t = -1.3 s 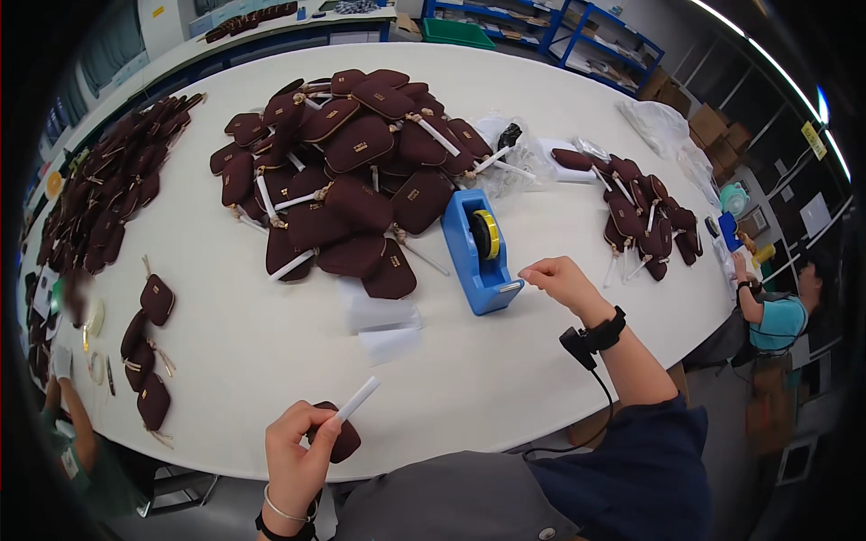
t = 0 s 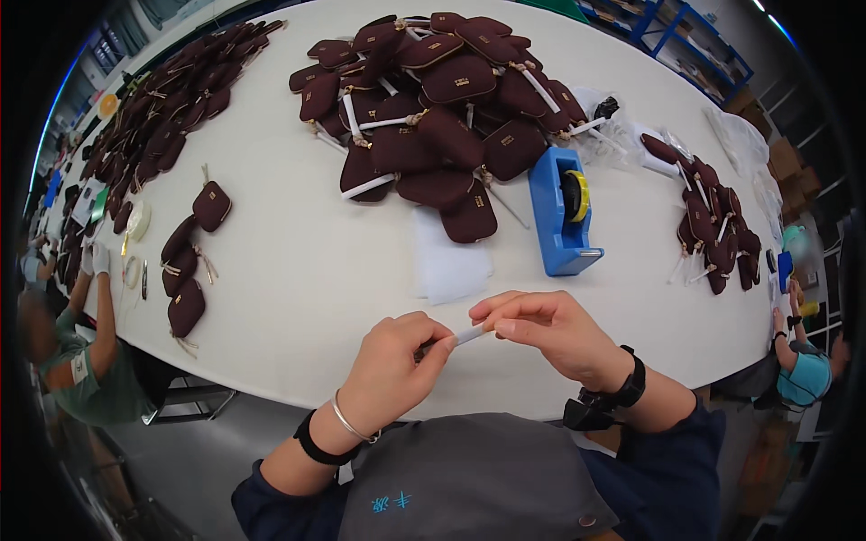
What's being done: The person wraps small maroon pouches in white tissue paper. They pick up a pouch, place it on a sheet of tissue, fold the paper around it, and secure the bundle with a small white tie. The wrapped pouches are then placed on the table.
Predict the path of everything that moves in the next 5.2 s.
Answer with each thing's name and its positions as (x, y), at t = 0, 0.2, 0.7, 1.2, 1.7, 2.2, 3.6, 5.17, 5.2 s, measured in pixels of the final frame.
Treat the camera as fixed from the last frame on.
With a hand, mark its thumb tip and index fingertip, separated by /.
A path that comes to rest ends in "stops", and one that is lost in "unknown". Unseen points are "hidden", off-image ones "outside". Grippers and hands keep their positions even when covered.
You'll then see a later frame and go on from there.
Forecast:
maroon pouch with tissue-wrapped zipper pull: (425, 353) (431, 355) (434, 357) (434, 369) (432, 364) (431, 365) (452, 22) stops
maroon pouch with beige zipper pull: (177, 238) (177, 238) (177, 238) (177, 238) (177, 238) (177, 238) (176, 239) (328, 301) (326, 302)
left hand: (448, 341)/(444, 344) (454, 344)/(450, 347) (460, 346)/(456, 349) (460, 354)/(457, 357) (459, 352)/(456, 353) (453, 355)/(452, 354) (175, 268)/(173, 264) (387, 336)/(382, 332) (388, 335)/(382, 331)
right hand: (504, 325)/(489, 324) (486, 330)/(477, 327) (488, 347)/(491, 330) (499, 379)/(491, 356) (484, 357)/(480, 342) (499, 313)/(472, 314) (488, 243)/(492, 244) (467, 277)/(468, 274) (468, 276)/(469, 273)

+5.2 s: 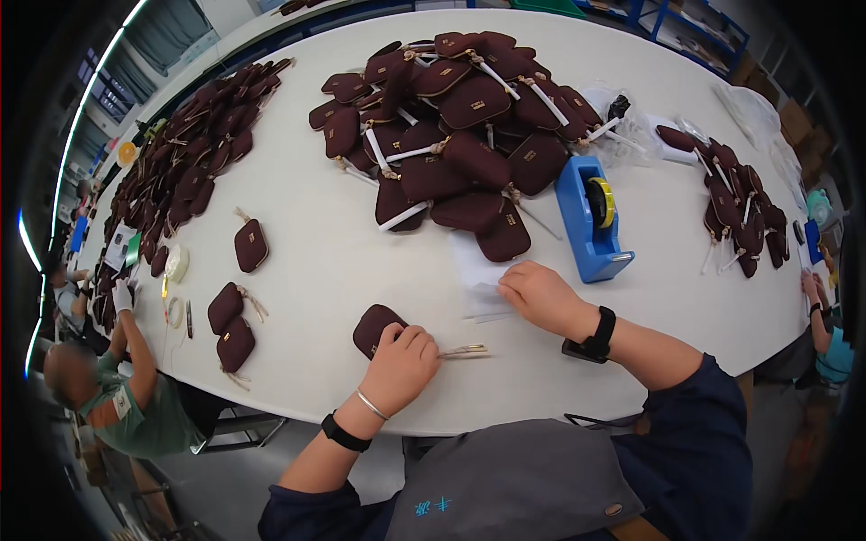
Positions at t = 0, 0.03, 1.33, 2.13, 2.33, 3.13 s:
maroon pouch with beige zipper pull: (380, 333) (379, 335) (408, 413) (414, 406) (419, 406) (433, 408)
white tissue paper sheet: (484, 277) (485, 277) (485, 284) (484, 329) (486, 328) (476, 359)
left hand: (435, 358)/(430, 354) (436, 356)/(430, 353) (404, 353)/(401, 355) (407, 351)/(410, 346) (417, 354)/(419, 345) (434, 355)/(436, 348)
right hand: (506, 294)/(507, 290) (507, 293)/(508, 289) (509, 283)/(506, 279) (491, 297)/(492, 301) (482, 299)/(480, 303) (494, 343)/(481, 337)

